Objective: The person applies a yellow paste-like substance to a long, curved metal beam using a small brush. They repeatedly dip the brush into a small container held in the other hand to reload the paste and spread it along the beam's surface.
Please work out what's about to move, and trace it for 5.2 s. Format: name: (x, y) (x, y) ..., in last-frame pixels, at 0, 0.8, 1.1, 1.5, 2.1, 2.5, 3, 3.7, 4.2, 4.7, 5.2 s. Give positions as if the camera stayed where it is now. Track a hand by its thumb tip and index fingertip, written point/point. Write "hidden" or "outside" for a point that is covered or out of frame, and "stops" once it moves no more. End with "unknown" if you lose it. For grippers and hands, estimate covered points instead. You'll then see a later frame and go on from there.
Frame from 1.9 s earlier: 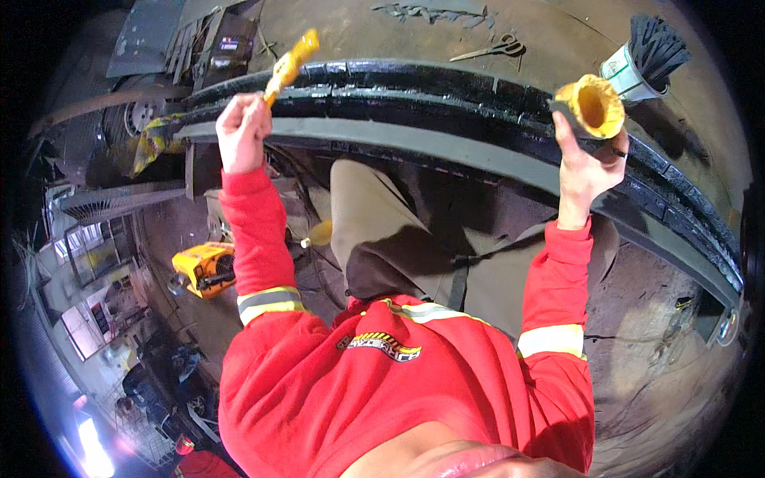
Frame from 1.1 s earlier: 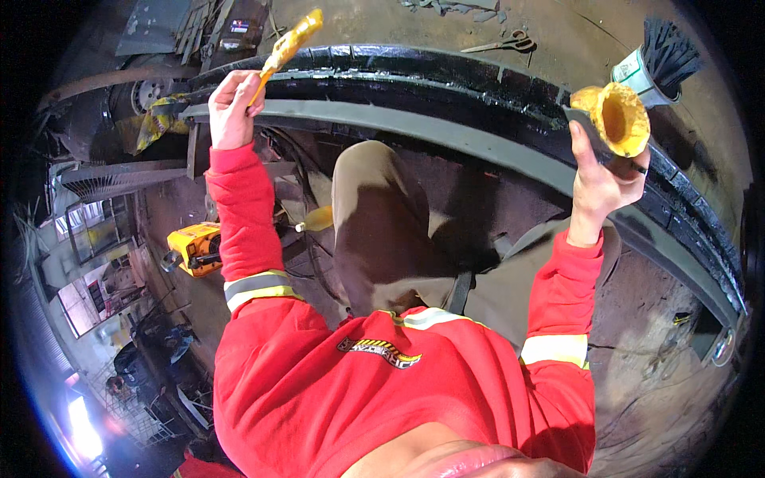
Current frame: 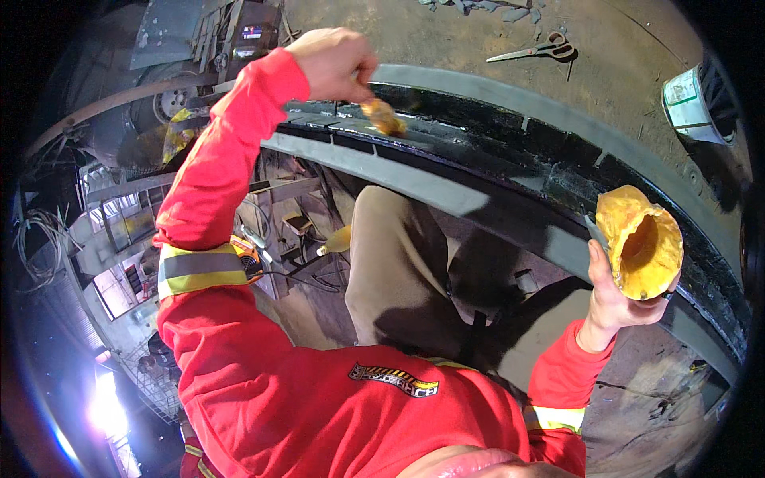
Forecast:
small yellow-handled brush: (375, 109) (333, 102) (357, 107) (306, 113) (312, 112) (306, 114) (435, 113) (338, 106) (486, 127) (450, 129) (355, 99)
small container of yellow paste: (636, 245) (642, 255) (645, 252) (654, 261) (663, 261) (658, 254) (657, 262) (659, 261) (658, 261) (655, 257) (654, 252)
left hand: (362, 95)/(351, 78) (331, 94)/(321, 77) (339, 97)/(332, 81) (285, 107)/(284, 95) (292, 103)/(303, 98) (284, 105)/(289, 95) (410, 110)/(404, 92) (321, 100)/(321, 84) (455, 122)/(456, 105) (436, 113)/(444, 96) (338, 90)/(347, 81)
right hand: (591, 238)/(665, 224) (598, 245)/(665, 233) (602, 244)/(670, 232) (617, 254)/(669, 249) (627, 262)/(681, 263) (626, 256)/(677, 257) (618, 263)/(673, 262) (618, 260)/(674, 260) (614, 257)/(674, 258) (612, 249)/(674, 248) (615, 247)/(676, 244)

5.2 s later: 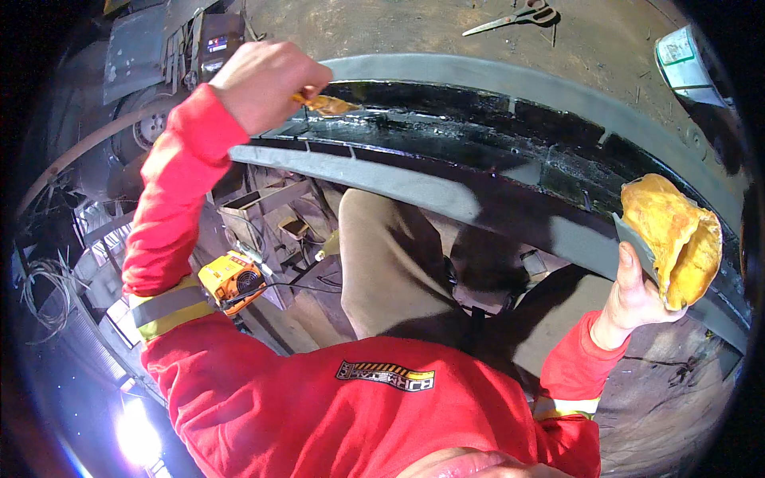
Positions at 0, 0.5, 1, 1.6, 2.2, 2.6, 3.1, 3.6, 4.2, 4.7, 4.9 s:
small yellow-handled brush: (319, 103) (445, 122) (458, 111) (522, 120) (492, 155) (464, 141) (535, 169) (513, 129) (476, 139) (450, 143) (468, 160)
small container of yellow paste: (669, 240) (670, 240) (671, 240) (673, 227) (672, 218) (671, 219) (674, 224) (672, 219) (678, 246) (673, 231) (668, 213)
left hand: (300, 96)/(307, 84) (423, 106)/(423, 86) (438, 99)/(450, 85) (499, 130)/(518, 111) (465, 133)/(456, 110) (435, 131)/(443, 106) (510, 141)/(536, 132) (483, 124)/(504, 107) (445, 105)/(468, 111) (421, 133)/(428, 111) (436, 144)/(437, 123)
right hand: (627, 237)/(693, 228) (620, 237)/(699, 242) (622, 237)/(696, 238) (622, 229)/(684, 214) (623, 223)/(686, 209) (623, 220)/(682, 211) (621, 225)/(688, 213) (621, 221)/(685, 211) (630, 237)/(701, 235) (631, 227)/(692, 218) (620, 217)/(683, 199)

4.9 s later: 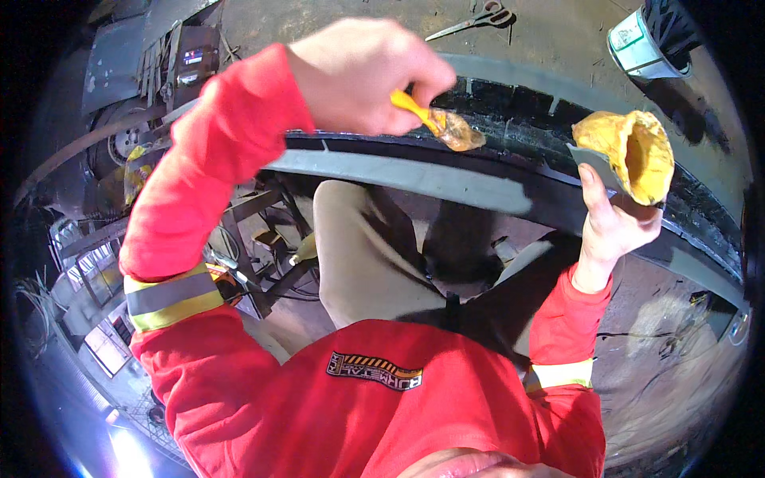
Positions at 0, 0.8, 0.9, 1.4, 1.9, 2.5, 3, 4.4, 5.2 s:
small yellow-handled brush: (435, 121) (360, 155) (304, 156) (456, 168) (329, 326) (481, 307) (428, 286) (32, 249) (79, 192)
small container of yellow paste: (624, 155) (621, 143) (615, 139) (610, 124) (561, 186) (510, 229) (472, 230) hidden (63, 107)
left hand: (406, 110)/(407, 90) (344, 180)/(329, 180) (310, 179)/(299, 181) (434, 187)/(426, 186) (291, 361)/(284, 360) (466, 322)/(466, 321) (404, 291)/(401, 289) (39, 270)/(38, 264) (75, 214)/(78, 210)
right hand: (580, 166)/(636, 143) (576, 158)/(628, 131) (573, 156)/(624, 128) (572, 148)/(626, 121) (530, 212)/(591, 165) (490, 245)/(518, 206) (470, 246)/(495, 206) unknown

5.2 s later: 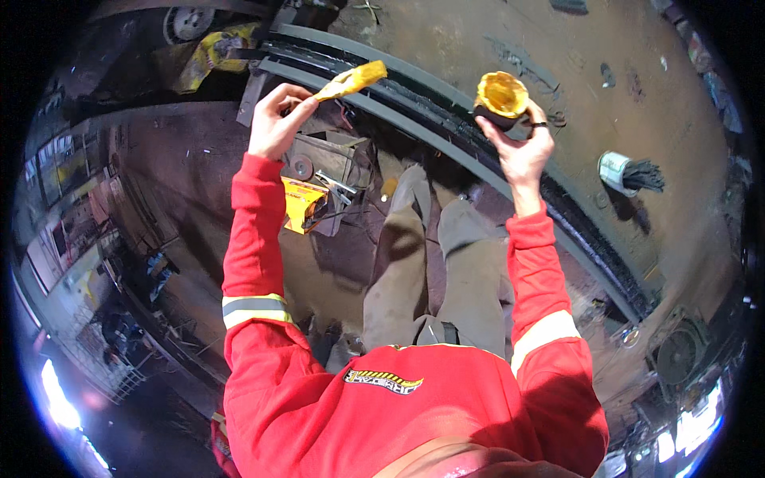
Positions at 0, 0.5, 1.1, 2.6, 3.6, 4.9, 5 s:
small yellow-handled brush: (337, 87) (367, 80) (358, 74) (349, 66) (382, 87) (370, 78) (373, 81)
small container of yellow paste: (502, 100) (519, 136) (528, 146) (518, 141) (517, 142) (536, 166) (536, 164)
left hand: (313, 101)/(309, 98) (363, 71)/(362, 67) (368, 69)/(367, 62) (348, 57)/(349, 58) (374, 78)/(369, 72) (379, 77)/(375, 65) (380, 77)/(377, 66)
right hand: (482, 119)/(514, 99) (497, 141)/(528, 131) (505, 151)/(522, 141) (494, 146)/(520, 137) (494, 147)/(527, 138) (515, 167)/(545, 162) (515, 167)/(545, 162)

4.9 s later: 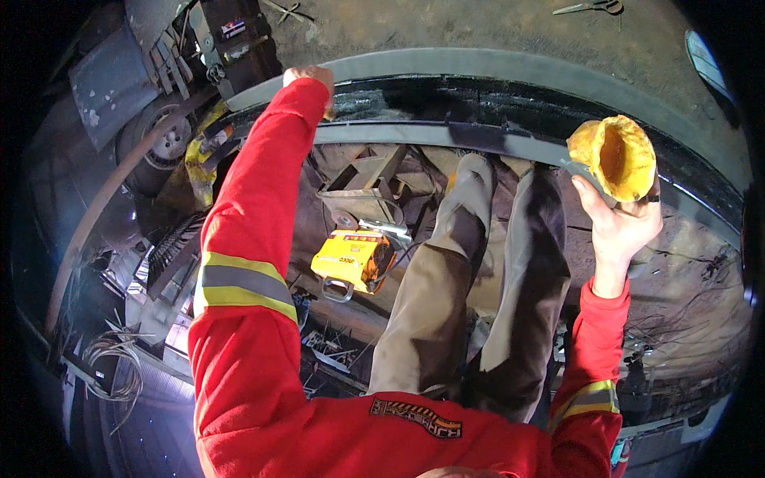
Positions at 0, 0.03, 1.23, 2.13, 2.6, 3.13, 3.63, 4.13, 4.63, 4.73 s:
small yellow-handled brush: (329, 112) (334, 113) (302, 125) (449, 98) (420, 108) (382, 106) (452, 101) (596, 123) (604, 143) (595, 149)
small container of yellow paste: (613, 158) (611, 153) (534, 128) (592, 145) (626, 151) (622, 151) (621, 145) (602, 146) (596, 145) (588, 149)
left hand: (336, 104)/(322, 92) (337, 104)/(324, 93) (291, 132)/(287, 124) (442, 93)/(427, 84) (411, 107)/(412, 96) (368, 107)/(371, 102) (450, 95)/(433, 89) (544, 115)/(526, 84) (586, 147)/(563, 129) (583, 162)/(558, 142)
right hand: (575, 177)/(627, 140) (575, 176)/(626, 138) (503, 156)/(554, 108) (559, 171)/(607, 133) (596, 176)/(637, 142) (591, 176)/(633, 140) (594, 167)/(634, 136) (591, 170)/(631, 125) (589, 172)/(628, 122) (582, 176)/(624, 127)

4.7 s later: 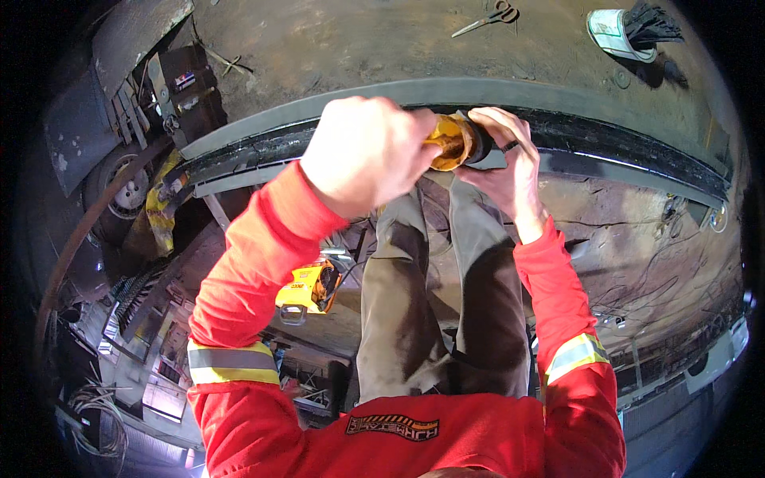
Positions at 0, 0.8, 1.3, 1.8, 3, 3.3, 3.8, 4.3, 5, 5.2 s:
small yellow-handled brush: (440, 136) (297, 197) (304, 171) (360, 151) (354, 129) (362, 131) (323, 133) (346, 131) (288, 149) (303, 151)
small container of yellow paste: (454, 141) (401, 114) (421, 105) (468, 110) (498, 129) (495, 131) (475, 139) (465, 144) (451, 147) (433, 150)
left hand: (432, 149)/(409, 140) (256, 217)/(264, 217) (280, 190)/(280, 190) (348, 155)/(344, 149) (341, 129)/(334, 119) (350, 132)/(345, 122) (310, 135)/(302, 128) (336, 134)/(329, 125) (280, 155)/(278, 149) (291, 156)/(289, 149)
right hand: (459, 164)/(476, 114) (405, 140)/(427, 98) (413, 132)/(440, 98) (454, 138)/(486, 105) (486, 153)/(512, 122) (483, 154)/(509, 124) (467, 163)/(489, 130) (456, 168)/(479, 134) (444, 172)/(463, 139) (425, 175)/(445, 143)

